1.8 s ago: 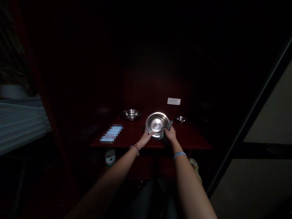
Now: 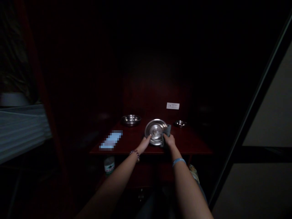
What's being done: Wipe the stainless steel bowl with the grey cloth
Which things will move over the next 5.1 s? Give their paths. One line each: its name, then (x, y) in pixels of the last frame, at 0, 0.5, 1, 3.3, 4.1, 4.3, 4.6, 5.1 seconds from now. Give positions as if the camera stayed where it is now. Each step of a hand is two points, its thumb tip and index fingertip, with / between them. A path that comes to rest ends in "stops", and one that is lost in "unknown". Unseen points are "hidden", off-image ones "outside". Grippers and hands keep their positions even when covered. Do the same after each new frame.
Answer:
grey cloth: hidden hidden (166, 134) (165, 134) (169, 129) (169, 130) (165, 132) (163, 133)
left hand: (152, 134)/(153, 133) (151, 134)/(152, 132) (152, 133)/(153, 132) (150, 135)/(154, 137) (155, 135)/(158, 139) (153, 136)/(156, 141) (151, 135)/(154, 138) (153, 133)/(155, 138)

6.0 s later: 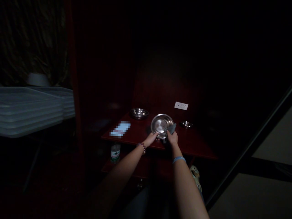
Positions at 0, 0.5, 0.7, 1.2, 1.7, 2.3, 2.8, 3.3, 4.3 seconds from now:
left hand: (162, 131)/(162, 136) (161, 131)/(161, 134) (164, 132)/(164, 130) (162, 135)/(163, 130) (163, 135)/(160, 127) (158, 128)/(159, 127) (162, 132)/(158, 125) (158, 129)/(158, 127) (157, 128)/(157, 126)

